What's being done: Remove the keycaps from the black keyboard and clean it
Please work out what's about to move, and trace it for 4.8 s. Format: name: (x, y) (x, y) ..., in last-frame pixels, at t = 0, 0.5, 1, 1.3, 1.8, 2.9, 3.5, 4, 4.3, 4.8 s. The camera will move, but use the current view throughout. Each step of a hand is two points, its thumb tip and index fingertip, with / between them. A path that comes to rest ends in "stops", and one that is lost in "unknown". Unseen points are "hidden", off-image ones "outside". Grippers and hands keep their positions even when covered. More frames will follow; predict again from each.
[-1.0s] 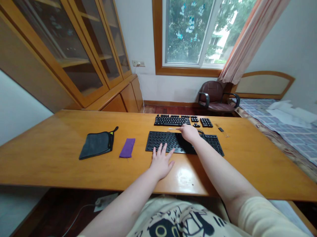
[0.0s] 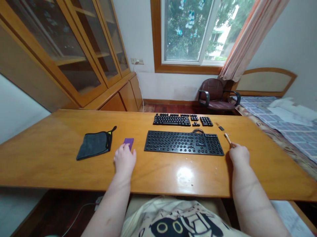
cream toothbrush: (229, 140) (230, 140) (205, 130) (158, 141) (140, 149) (136, 159) (158, 142) (150, 153) (171, 143) (168, 144)
purple cloth: (127, 145) (123, 148) (122, 151) stops
left hand: (134, 150)/(130, 145) (123, 154)/(121, 151) (148, 161)/(149, 153) (159, 165)/(158, 152) (158, 164)/(159, 152) (157, 165)/(158, 152) (159, 165)/(158, 152) stops
right hand: (233, 148)/(231, 145) (233, 148)/(233, 147) (210, 140)/(207, 136) (167, 148)/(161, 142) (150, 155)/(147, 150) (152, 158)/(148, 152) (167, 155)/(163, 146) (162, 160)/(155, 154) (179, 154)/(175, 145) (176, 154)/(171, 148)

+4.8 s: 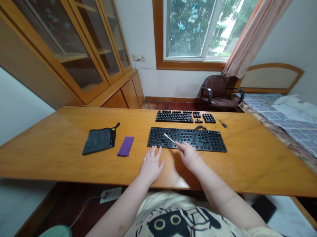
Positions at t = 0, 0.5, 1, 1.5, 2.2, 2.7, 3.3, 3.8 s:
cream toothbrush: (171, 140) (173, 156) (237, 143) (235, 144) (237, 144) (237, 144) (241, 149) (241, 149)
purple cloth: (126, 146) (126, 146) (126, 146) (128, 143) (130, 144) (132, 150) (170, 172) (177, 178)
right hand: (179, 150)/(173, 144) (186, 158)/(179, 155) (243, 151)/(242, 150) (241, 151)/(242, 154) (244, 152)/(244, 154) (243, 153)/(244, 153) (179, 178)/(177, 162) (181, 171)/(182, 180)

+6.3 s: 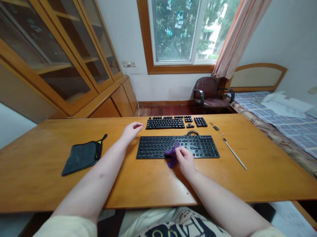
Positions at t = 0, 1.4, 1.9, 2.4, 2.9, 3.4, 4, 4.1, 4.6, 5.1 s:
purple cloth: (172, 156) (167, 157) (181, 149) (176, 156) stops
black keycap: (150, 118) hidden (172, 147) stops
left hand: (143, 128)/(143, 127) (150, 113)/(149, 113) (171, 146)/(171, 144) (173, 149)/(170, 143) stops
right hand: (175, 151)/(172, 155) (171, 155)/(168, 159) (185, 142)/(181, 147) (178, 143)/(175, 146) (172, 148)/(171, 146) (173, 147)/(172, 147) (172, 147)/(172, 145) (172, 148)/(171, 145) (173, 146)/(172, 146) (174, 145)/(173, 147)

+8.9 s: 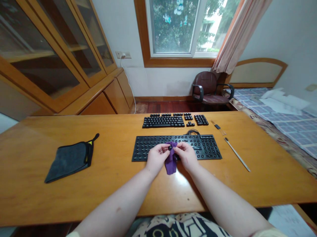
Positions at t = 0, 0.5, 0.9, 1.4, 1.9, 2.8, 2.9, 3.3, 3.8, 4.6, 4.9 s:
black keycap: (169, 147) (170, 148) (171, 148) (133, 128) (137, 136) (138, 136) (138, 136) (138, 136) (137, 138) hidden hidden
left hand: (170, 152)/(169, 146) (169, 151)/(170, 146) (171, 151)/(171, 145) (135, 130)/(134, 126) (139, 136)/(138, 135) (139, 137)/(139, 136) (139, 137)/(139, 136) (138, 137)/(139, 136) (139, 139)/(140, 137) (140, 136)/(139, 134) (142, 139)/(140, 137)
right hand: (173, 148)/(176, 149) (173, 148)/(176, 148) (173, 147)/(176, 147) (176, 144)/(178, 146) stops

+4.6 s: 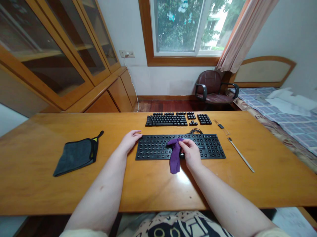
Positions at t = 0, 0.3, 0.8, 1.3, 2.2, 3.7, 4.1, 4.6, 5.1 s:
black keycap: hidden hidden hidden hidden (153, 114) (171, 145) stops
left hand: (143, 134)/(142, 132) (145, 137)/(143, 135) (145, 137)/(144, 135) (148, 114)/(149, 114) (154, 115)/(153, 115) (170, 146)/(170, 144) (173, 148)/(172, 145) (171, 148)/(172, 145) (171, 148)/(172, 142)
right hand: (180, 142)/(181, 144) (179, 142)/(181, 144) (179, 143)/(181, 144) (180, 142)/(182, 145) (180, 142)/(182, 145) (173, 149)/(171, 144) (174, 150)/(173, 147) stops

